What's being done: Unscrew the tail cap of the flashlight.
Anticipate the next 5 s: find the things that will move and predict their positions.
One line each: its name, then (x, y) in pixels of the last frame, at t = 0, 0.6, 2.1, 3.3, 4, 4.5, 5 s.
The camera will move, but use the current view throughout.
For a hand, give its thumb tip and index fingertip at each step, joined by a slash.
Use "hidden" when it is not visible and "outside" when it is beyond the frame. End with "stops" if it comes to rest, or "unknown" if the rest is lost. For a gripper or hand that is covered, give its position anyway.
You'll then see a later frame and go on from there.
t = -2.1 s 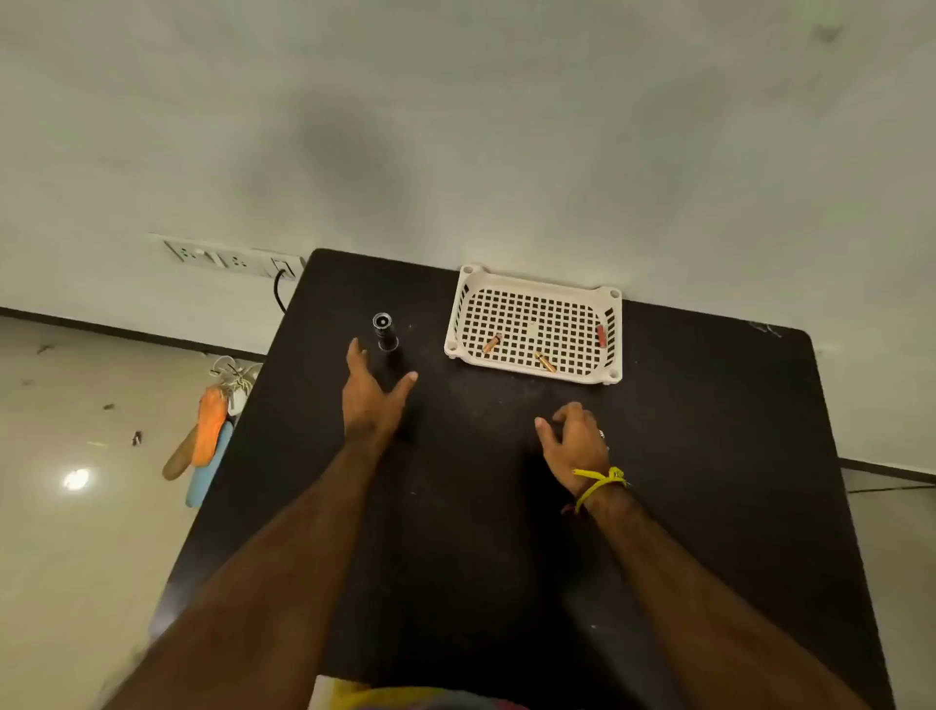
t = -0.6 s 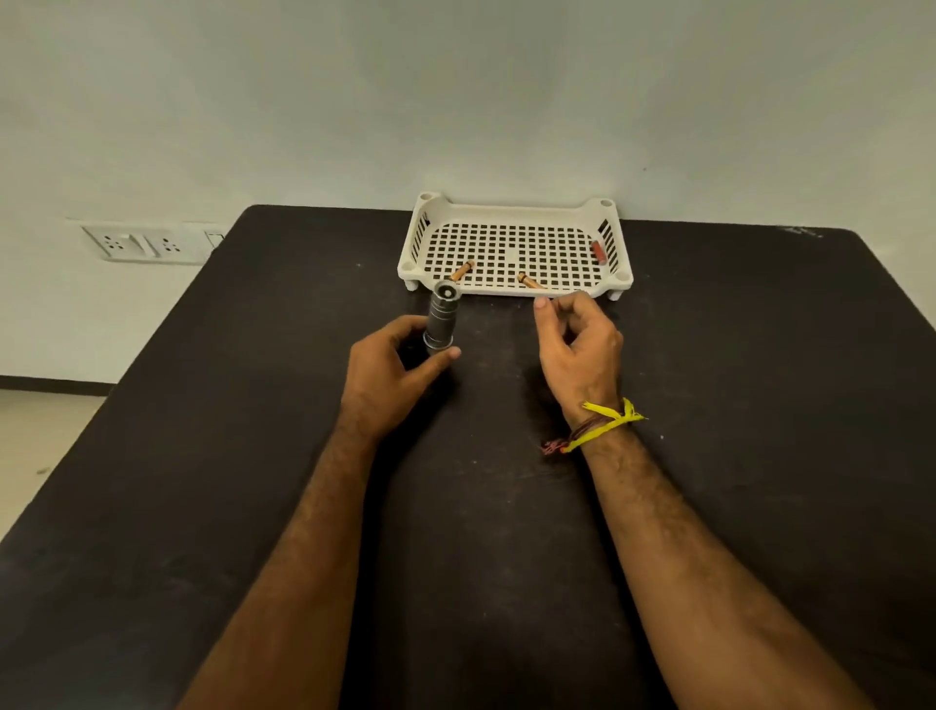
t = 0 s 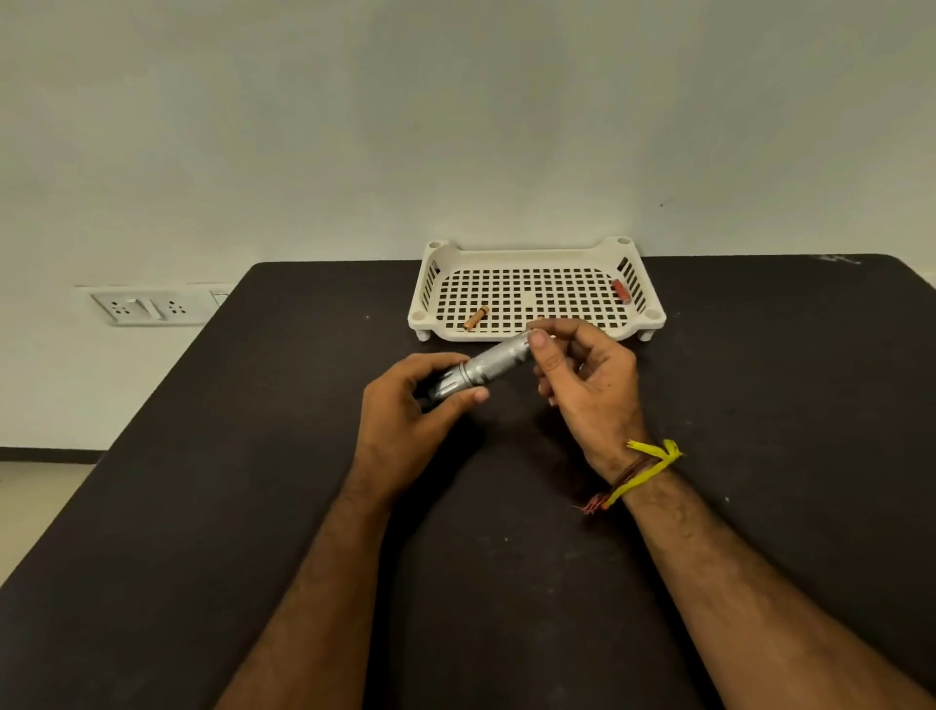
left hand: (482, 395)/(466, 358) (498, 394)/(490, 367) (486, 389)/(470, 353) (484, 397)/(467, 360) (475, 387)/(460, 350) (469, 386)/(460, 346) (475, 386)/(466, 346)
right hand: (533, 336)/(529, 329) (535, 350)/(529, 332) (531, 349)/(527, 321) (515, 355)/(520, 338) (520, 360)/(524, 327) stops

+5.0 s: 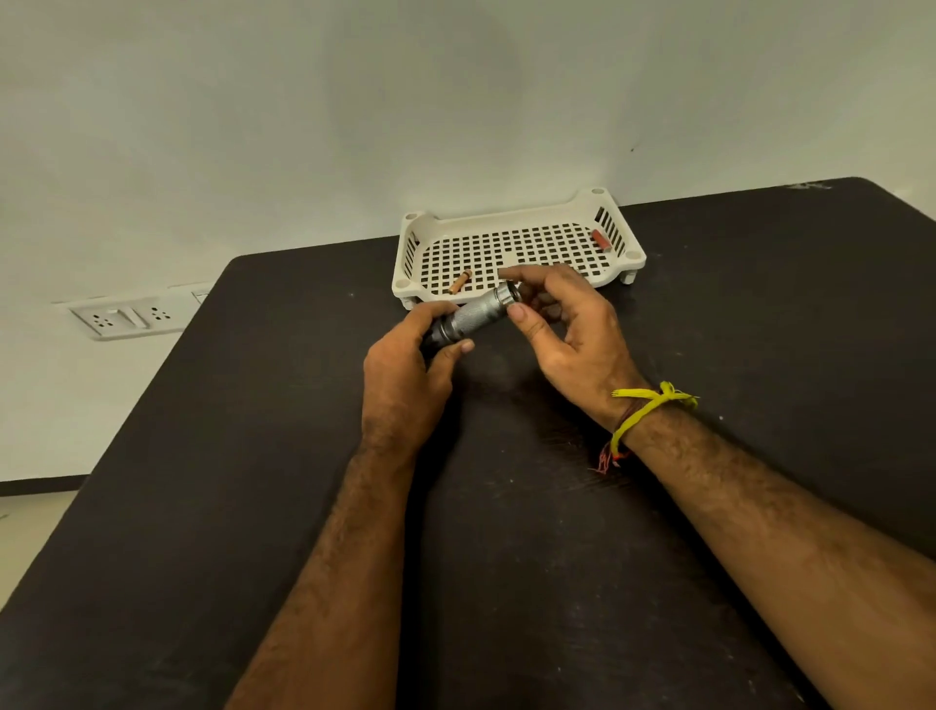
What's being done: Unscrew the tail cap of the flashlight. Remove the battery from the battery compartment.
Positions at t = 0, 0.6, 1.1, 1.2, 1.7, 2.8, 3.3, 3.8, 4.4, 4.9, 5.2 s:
grey metal flashlight body: (469, 318) (471, 321) (455, 316) (455, 319) (457, 315) (453, 324) (304, 309) (313, 348) (316, 363) stops
silver flashlight tail cap: (510, 293) (513, 298) (574, 306) (577, 309) (587, 325) stops
black battery holder: hidden hidden hidden hidden hidden (524, 305) (505, 317) (505, 328) (497, 328) (481, 341) (489, 347)
gold AAA battery: hidden hidden hidden hidden hidden hidden (504, 316) (500, 336) (501, 326) (482, 342) (493, 349)
left hand: (466, 343)/(452, 304) (470, 346)/(457, 307) (466, 346)/(449, 315) (468, 346)/(452, 315) (474, 346)/(452, 312) (454, 349)/(431, 302) (337, 320)/(308, 321) (337, 362)/(309, 360) (482, 334)/(492, 320) (469, 331)/(497, 329) (483, 337)/(495, 311)
right hand: (510, 305)/(507, 271) (503, 307)/(506, 275) (559, 301)/(574, 290) (563, 305)/(569, 285) (555, 314)/(588, 305) (514, 314)/(516, 284) (491, 319)/(506, 300) (497, 342)/(512, 314) (505, 340)/(522, 334) (508, 335)/(502, 319) (500, 344)/(501, 324)

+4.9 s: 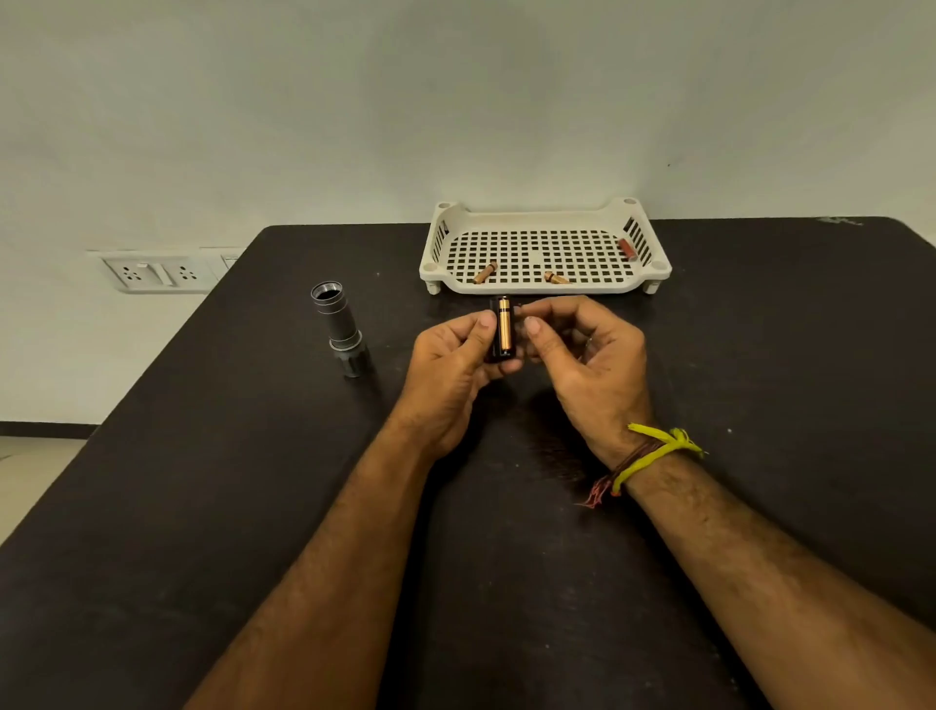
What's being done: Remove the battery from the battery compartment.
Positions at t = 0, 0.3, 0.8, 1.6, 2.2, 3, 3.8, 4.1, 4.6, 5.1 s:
black battery holder: (503, 328) (510, 335) (518, 352) (463, 322) (459, 318) (498, 333) (499, 336) (506, 345) (493, 331) (462, 319)
gold AAA battery: (506, 326) (515, 335) (524, 356) (551, 336) (521, 352) (528, 358) stops
black and copper AAA battery: hidden hidden hidden hidden hidden (499, 331) (505, 334) (514, 348) (537, 323) (514, 363)
left hand: (492, 317)/(519, 319) (505, 324)/(520, 300) (515, 337)/(527, 318) (446, 307)/(453, 291) (462, 310)/(447, 290) (492, 321)/(500, 300) (500, 324)/(505, 298) (507, 335)/(512, 308) (490, 325)/(493, 299) (469, 311)/(458, 288)
right hand: (530, 324)/(527, 308) (521, 333)/(525, 312) (527, 330)/(537, 329) (546, 338)/(533, 311) (512, 351)/(519, 337) (541, 312)/(540, 302) (515, 329)/(512, 312) (520, 324)/(529, 328) (534, 320)/(554, 301) (503, 371)/(503, 338)

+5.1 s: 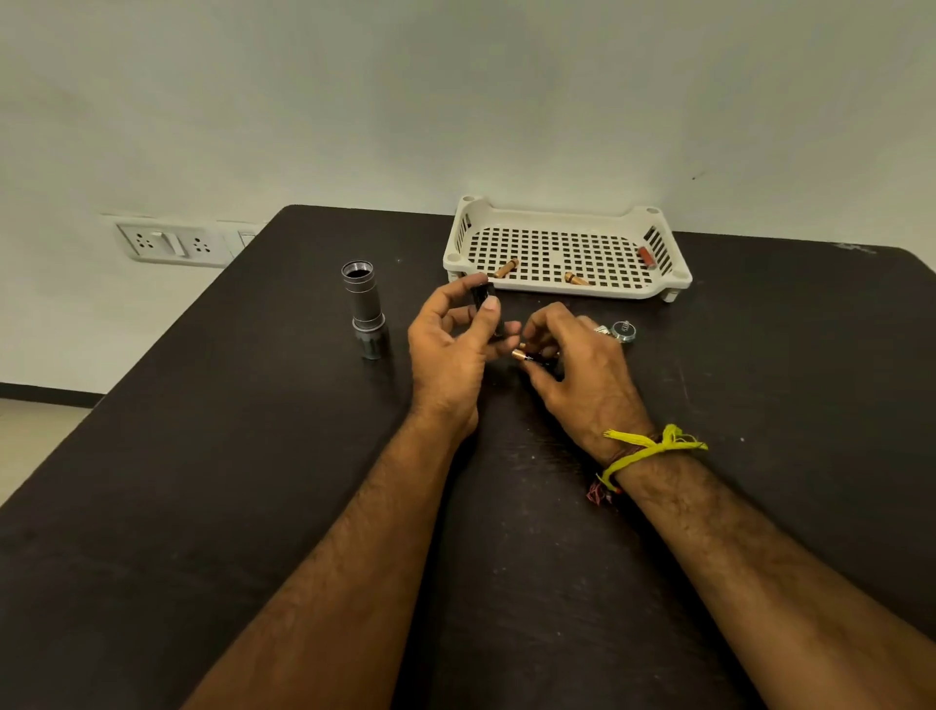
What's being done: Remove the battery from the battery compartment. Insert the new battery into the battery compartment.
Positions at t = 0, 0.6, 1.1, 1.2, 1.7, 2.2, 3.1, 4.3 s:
black battery holder: (487, 310) (518, 323) (513, 322) (512, 321) (513, 324) (508, 320) (497, 313) (515, 313)
black and copper AAA battery: hidden (519, 325) (515, 324) (514, 322) (517, 328) (521, 331) (539, 338) (539, 338)
left hand: (495, 302)/(485, 280) (509, 313)/(525, 288) (506, 313)/(518, 288) (506, 311)/(513, 287) (510, 312)/(517, 299) (518, 315)/(508, 293) (492, 303)/(484, 280) (516, 334)/(516, 282)
right hand: (522, 365)/(526, 333) (540, 328)/(540, 314) (531, 336)/(531, 312) (531, 336)/(530, 316) (529, 343)/(523, 324) (537, 339)/(527, 317) (570, 324)/(558, 311) (714, 303)/(708, 288)

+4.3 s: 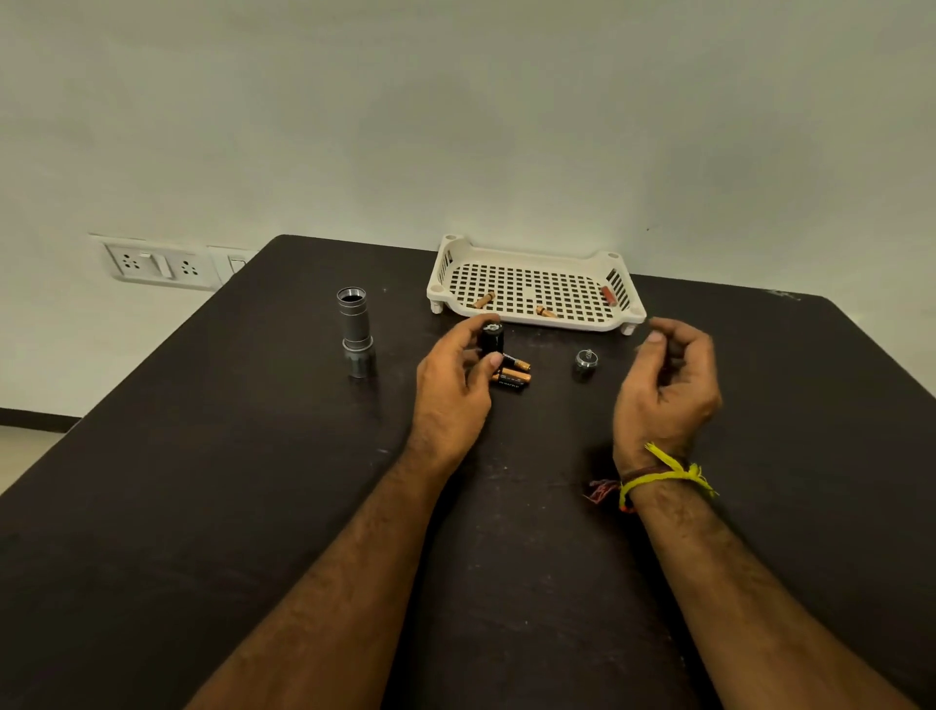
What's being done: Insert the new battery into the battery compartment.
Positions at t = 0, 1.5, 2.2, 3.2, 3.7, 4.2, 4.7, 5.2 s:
black battery holder: (491, 338) (445, 318) (435, 313) (487, 334) (481, 329) (482, 325) (482, 330) (474, 324)
gold AAA battery: (484, 300) (484, 300) hidden (528, 316) (505, 321) (487, 320) (486, 324) (478, 320)
left hand: (492, 357)/(493, 311) (444, 311)/(434, 294) (437, 315)/(422, 289) (477, 333)/(482, 307) (480, 335)/(474, 303) (482, 332)/(476, 307) (487, 339)/(478, 311) (494, 329)/(471, 303)
right hand: (660, 334)/(656, 321) (552, 319)/(540, 313) (475, 292)/(481, 282) (533, 319)/(546, 307) (513, 329)/(526, 318) (504, 338)/(509, 326) (498, 337)/(493, 330) (542, 321)/(539, 313)

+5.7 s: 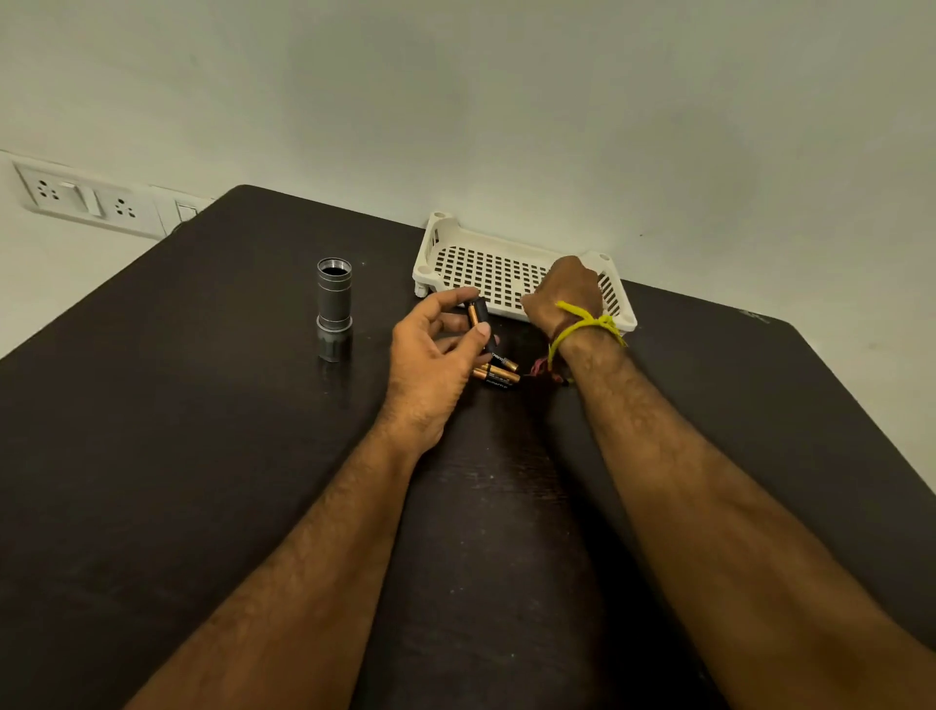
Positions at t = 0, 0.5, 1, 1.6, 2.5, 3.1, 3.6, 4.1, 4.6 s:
black battery holder: (481, 322) (481, 326) (484, 328) (488, 329) (487, 325) (463, 314) (474, 317) stops
gold AAA battery: (538, 314) (532, 321) (526, 328) (524, 321) (503, 322) (473, 312) (481, 317) (491, 318) (491, 314)
left hand: (484, 328)/(477, 294) (477, 334)/(477, 291) (483, 332)/(475, 301) (490, 335)/(481, 299) (488, 335)/(482, 295) (468, 326)/(456, 289) (476, 324)/(460, 298) (489, 332)/(481, 308) (488, 326)/(471, 298)
right hand: (532, 292)/(544, 285) (545, 268)/(549, 262) (528, 314)/(541, 306) (534, 307)/(542, 302) (507, 317)/(521, 305) (485, 335)/(476, 303) (533, 318)/(524, 297) (505, 325)/(502, 292) (519, 324)/(513, 287)

